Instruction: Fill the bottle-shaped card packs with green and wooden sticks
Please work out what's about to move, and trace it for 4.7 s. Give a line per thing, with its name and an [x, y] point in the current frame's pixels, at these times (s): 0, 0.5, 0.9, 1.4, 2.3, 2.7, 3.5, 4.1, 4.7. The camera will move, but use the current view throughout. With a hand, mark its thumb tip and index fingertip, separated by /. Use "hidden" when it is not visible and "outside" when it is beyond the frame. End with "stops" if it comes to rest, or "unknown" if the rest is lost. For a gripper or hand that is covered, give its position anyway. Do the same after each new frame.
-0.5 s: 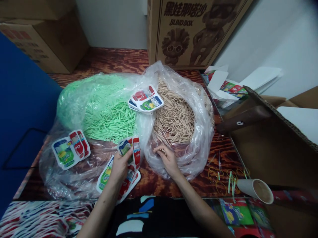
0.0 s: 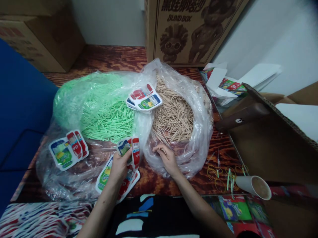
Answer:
bottle-shaped card pack: [130, 150] [140, 152] [141, 154] [143, 157] [144, 156] [133, 159] [63, 152] [46, 158] [58, 154]
bunch of wooden sticks: [162, 151] [161, 150] [161, 151] [164, 138] hidden hidden hidden hidden hidden
bunch of green sticks: hidden hidden hidden hidden hidden hidden hidden [122, 138] [120, 147]
left hand: [133, 149]/[132, 146] [143, 153]/[142, 152] [144, 154]/[144, 154] [145, 155]/[146, 158] [143, 152]/[145, 154] [136, 154]/[138, 157] [59, 151]/[53, 149] [78, 149]/[74, 143] [112, 129]/[117, 125]
right hand: [158, 149]/[154, 151] [158, 149]/[154, 151] [157, 149]/[154, 152] [168, 130]/[166, 131] [154, 144]/[151, 138] [146, 156]/[141, 155] [120, 142]/[120, 142] [120, 142]/[120, 144] [117, 147]/[120, 151]

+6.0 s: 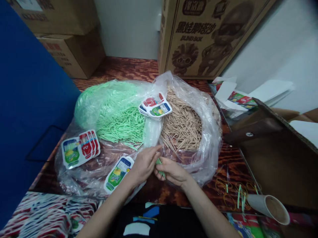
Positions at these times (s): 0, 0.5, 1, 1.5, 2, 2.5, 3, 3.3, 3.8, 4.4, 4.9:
bottle-shaped card pack: [121, 175] [124, 177] [127, 178] [128, 179] [127, 177] [126, 172] [123, 174] [123, 175] [135, 176] [144, 175] [147, 169]
bunch of green sticks: [160, 167] [171, 151] [174, 153] [174, 156] [171, 155] [170, 156] [146, 144] [134, 143] [147, 135] [150, 138] [145, 144]
right hand: [156, 167]/[155, 166] [164, 152]/[164, 151] [170, 151]/[165, 156] [168, 155]/[162, 155] [167, 155]/[161, 156] [165, 154]/[160, 156] [146, 146]/[144, 151] [138, 145]/[136, 145] [147, 130]/[144, 130] [144, 140]/[144, 140] [146, 151]/[143, 140]

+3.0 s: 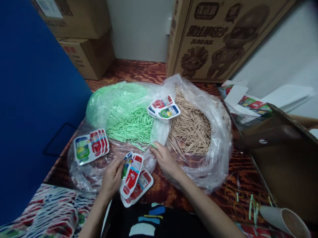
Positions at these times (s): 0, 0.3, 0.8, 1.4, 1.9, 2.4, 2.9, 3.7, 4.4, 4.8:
bottle-shaped card pack: [129, 174] [131, 175] [143, 176] [152, 177] [156, 171] [159, 166] [161, 165] [159, 163] [161, 173] [165, 165]
bunch of green sticks: [153, 146] [141, 144] [155, 137] [159, 140] [153, 146] hidden hidden hidden hidden hidden
left hand: [124, 162]/[128, 159] [122, 163]/[126, 162] [138, 160]/[141, 162] [148, 160]/[150, 162] [148, 157]/[152, 157] [153, 157]/[155, 154] [156, 158]/[157, 158] [153, 156]/[156, 155] [161, 176]/[161, 169] [166, 163]/[167, 164]
right hand: [153, 148]/[151, 152] [144, 147]/[142, 147] [155, 132]/[152, 132] [153, 141]/[153, 142] [155, 152]/[151, 141] [161, 158]/[155, 152] [162, 158]/[155, 154] [165, 162]/[157, 157] [167, 161]/[172, 170] [173, 158]/[179, 167]

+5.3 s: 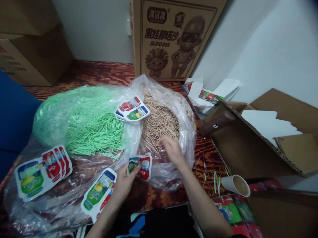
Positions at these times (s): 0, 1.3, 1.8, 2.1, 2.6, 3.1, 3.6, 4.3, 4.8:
bottle-shaped card pack: [140, 167] [140, 175] [141, 176] [131, 171] [130, 171] [131, 171] [131, 171] [128, 171] [128, 171]
bunch of wooden sticks: hidden [174, 125] [175, 115] [165, 140] [155, 154] [156, 153] [155, 154] [153, 159] [151, 160]
left hand: [141, 165]/[141, 168] [140, 171]/[140, 176] [142, 172]/[141, 177] [132, 169]/[133, 172] [132, 169]/[133, 172] [132, 169]/[134, 172] [132, 168]/[133, 170] [129, 169]/[130, 171] [128, 169]/[130, 170]
right hand: [161, 139]/[158, 145] [172, 125]/[173, 128] [172, 116]/[172, 118] [163, 141]/[161, 141] [152, 155]/[149, 157] [154, 154]/[152, 154] [154, 155]/[151, 158] [147, 158]/[143, 160] [146, 160]/[142, 161]

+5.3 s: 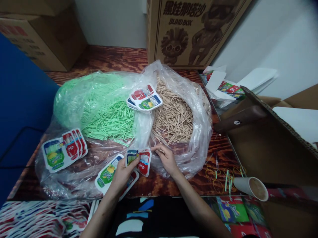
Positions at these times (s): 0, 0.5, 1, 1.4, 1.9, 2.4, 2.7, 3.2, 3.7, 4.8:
bottle-shaped card pack: [139, 161] [142, 162] [143, 161] [146, 164] [149, 163] [146, 158] [145, 154] [116, 159] hidden [60, 152]
bunch of wooden sticks: [160, 151] [161, 151] [170, 140] [162, 144] [166, 143] [152, 149] hidden hidden hidden hidden
left hand: [141, 159]/[141, 160] [142, 160]/[143, 161] [144, 159]/[144, 161] [145, 161]/[146, 163] [148, 161]/[147, 165] [147, 159]/[148, 159] [144, 155]/[147, 153] [110, 158]/[110, 157] unknown
right hand: [156, 150]/[152, 151] [156, 150]/[153, 152] [169, 141]/[169, 143] [166, 149]/[163, 149] [166, 135]/[164, 137] [153, 150]/[151, 145] [156, 149]/[150, 147] [148, 149]/[143, 144] [105, 144]/[104, 146] [108, 115]/[110, 115]

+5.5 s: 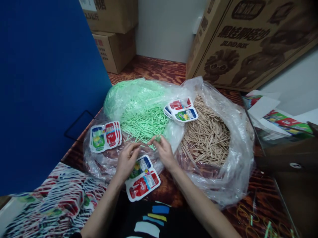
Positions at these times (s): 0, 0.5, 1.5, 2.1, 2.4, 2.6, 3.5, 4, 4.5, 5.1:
bottle-shaped card pack: [142, 178] [142, 178] [141, 176] [140, 169] [147, 172] [157, 173] [167, 172] [172, 170] [175, 172] [174, 161]
bunch of green sticks: [155, 142] [157, 146] [160, 153] [164, 154] [167, 155] [175, 150] hidden hidden hidden hidden
left hand: [140, 148]/[142, 146] [153, 159]/[156, 143] [137, 160]/[138, 157] [131, 158]/[136, 153] [138, 158]/[142, 155] [148, 159]/[152, 157] [158, 155]/[161, 153] [164, 166]/[164, 161] [170, 170]/[171, 169] [173, 164]/[169, 166]
right hand: [154, 139]/[152, 141] [148, 151]/[144, 150] [156, 152]/[152, 155] [160, 154]/[155, 157] [162, 154]/[157, 156] [170, 147]/[166, 149] [170, 158]/[167, 149] [173, 162]/[168, 164] [179, 165]/[184, 176] [211, 166]/[210, 165]

